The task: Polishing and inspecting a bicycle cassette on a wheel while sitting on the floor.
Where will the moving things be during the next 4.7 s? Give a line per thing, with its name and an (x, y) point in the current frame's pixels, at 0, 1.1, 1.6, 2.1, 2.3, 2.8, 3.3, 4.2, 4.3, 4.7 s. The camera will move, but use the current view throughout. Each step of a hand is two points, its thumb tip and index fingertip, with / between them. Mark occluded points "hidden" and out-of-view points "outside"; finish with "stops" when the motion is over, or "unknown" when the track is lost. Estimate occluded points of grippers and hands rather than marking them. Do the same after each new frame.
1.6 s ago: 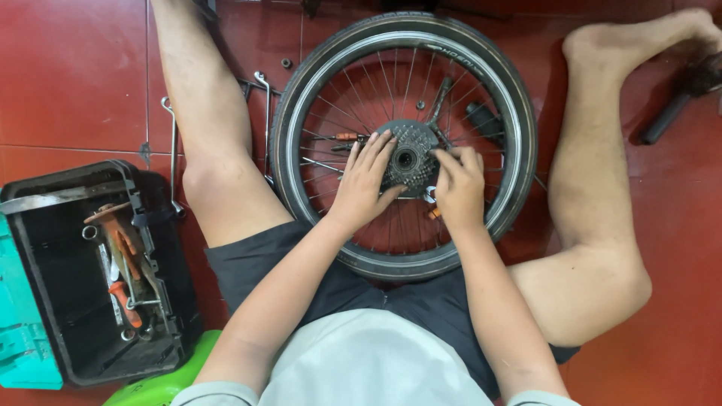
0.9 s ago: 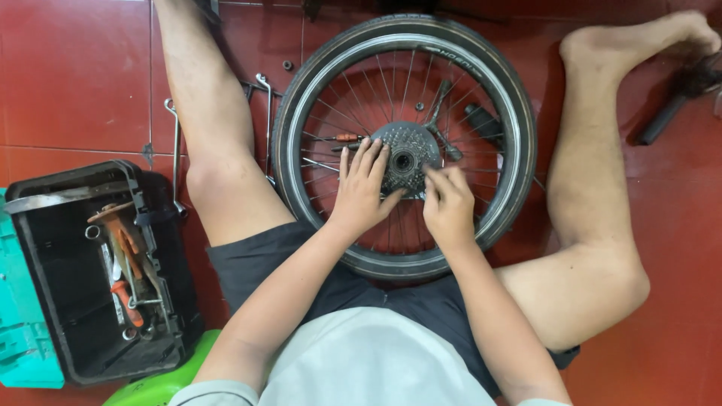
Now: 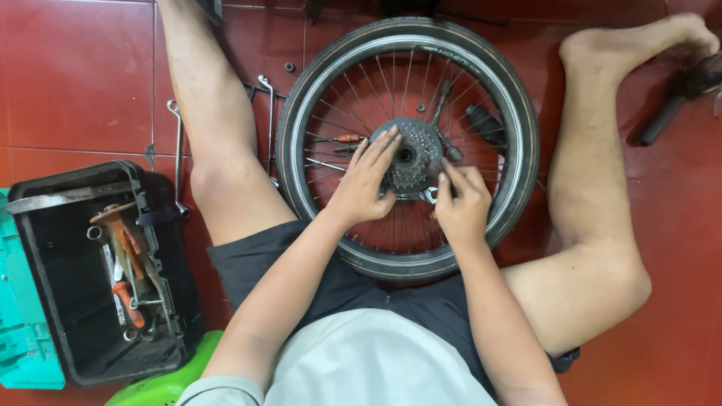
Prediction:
thin dark metal file: (437, 169) (447, 154) (446, 157) (448, 156) (448, 153) (446, 153) (448, 152) (434, 185) (440, 181) (443, 167)
left hand: (389, 195)/(402, 137) (404, 193)/(396, 139) (404, 193)/(396, 139) (404, 192)/(395, 139) (404, 192)/(394, 138) (403, 194)/(394, 139) (403, 194)/(395, 140) (402, 195)/(395, 141) (401, 194)/(395, 140) (395, 192)/(394, 138)
right hand: (445, 174)/(442, 162) (444, 170)/(461, 151) (439, 168)/(447, 153) (447, 172)/(452, 158) (456, 162)/(457, 149) (450, 165)/(453, 155) (448, 159)/(451, 149) (437, 195)/(436, 181) (441, 187)/(441, 173) (447, 178)/(446, 168)

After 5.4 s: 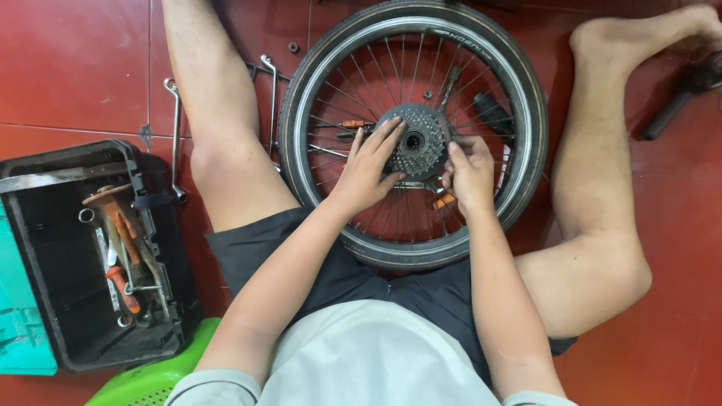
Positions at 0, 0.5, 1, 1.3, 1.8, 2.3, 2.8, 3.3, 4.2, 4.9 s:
thin dark metal file: (456, 143) (454, 151) (427, 199) (478, 160) (443, 150) (417, 158) (438, 150) (432, 146) (447, 139) (448, 144)
left hand: (403, 179)/(404, 125) (404, 179)/(402, 124) (403, 182)/(393, 131) (368, 172)/(357, 146) (385, 186)/(373, 161) (394, 160)/(376, 163) (392, 157)/(378, 158) (419, 174)/(404, 121) stops
right hand: (455, 143)/(454, 141) (451, 152)/(449, 149) (437, 203)/(437, 197) (488, 173)/(488, 157) (446, 159)/(445, 145) (414, 178)/(411, 159) (435, 168)/(433, 148) (434, 150)/(438, 139) (434, 133)/(440, 128) (437, 139)/(439, 137)

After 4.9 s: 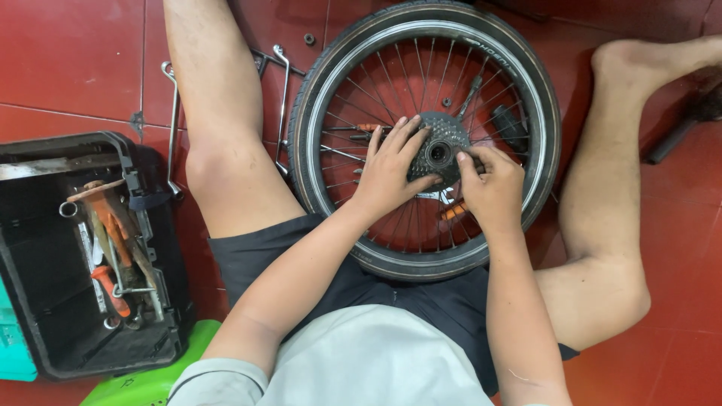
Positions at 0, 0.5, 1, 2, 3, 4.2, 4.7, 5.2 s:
thin dark metal file: (472, 161) (470, 162) (462, 152) hidden hidden (456, 194) (446, 204) (440, 206)
right hand: (461, 154)/(463, 153) (459, 155)/(461, 156) (453, 143)/(453, 142) (456, 136)/(450, 138) (443, 142)/(437, 143) (462, 163)/(464, 164) (455, 172)/(453, 177) (451, 173)/(448, 176)

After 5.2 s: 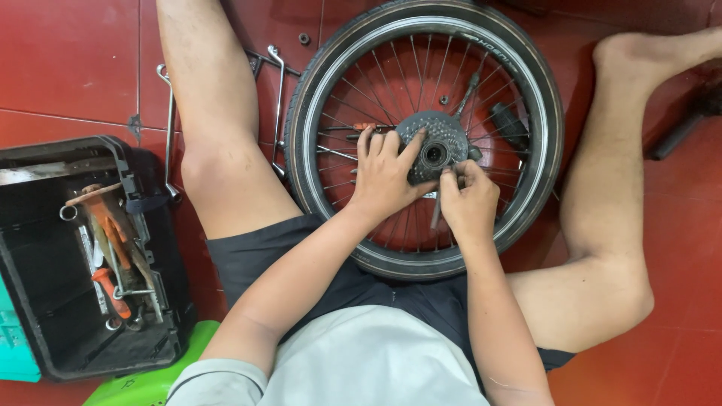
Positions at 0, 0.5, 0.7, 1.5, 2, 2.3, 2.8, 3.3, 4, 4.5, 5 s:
thin dark metal file: (438, 205) (439, 205) (442, 205) (476, 185) (499, 172) (450, 215) (445, 204) (450, 196) hidden hidden (437, 223)
left hand: (432, 186)/(423, 131) (434, 185)/(419, 142) (436, 184)/(421, 141) (440, 185)/(424, 140) (431, 192)/(421, 136) (419, 209)/(416, 155) (430, 187)/(430, 131) (431, 184)/(431, 131) (434, 184)/(429, 128) (430, 189)/(427, 131) (385, 196)/(376, 170)
right hand: (449, 172)/(446, 175) (451, 169)/(451, 172) (452, 164)/(455, 167) (447, 140)/(444, 141) (483, 165)/(489, 163) (460, 192)/(462, 190) (457, 177)/(456, 180) (453, 161)/(456, 164) (449, 139)/(443, 138) (464, 139)/(465, 127) (437, 201)/(442, 196)

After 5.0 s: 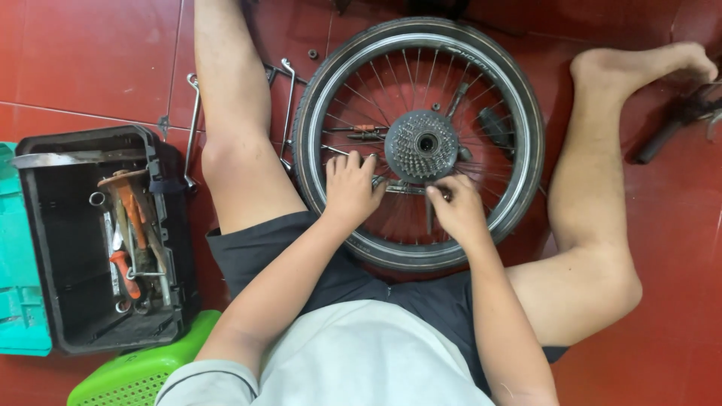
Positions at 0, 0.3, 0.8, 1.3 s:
bicycle wheel with cassette: (419, 145) (420, 144) (405, 160) (345, 145)
thin dark metal file: (430, 211) (418, 212) (411, 212) (412, 195)
left hand: (382, 188)/(373, 162) (381, 179)/(375, 171) (366, 175)/(363, 160) (250, 148)/(146, 80)
right hand: (429, 189)/(435, 186) (416, 191)/(421, 187) (414, 183)/(411, 181) (410, 157)/(405, 158)

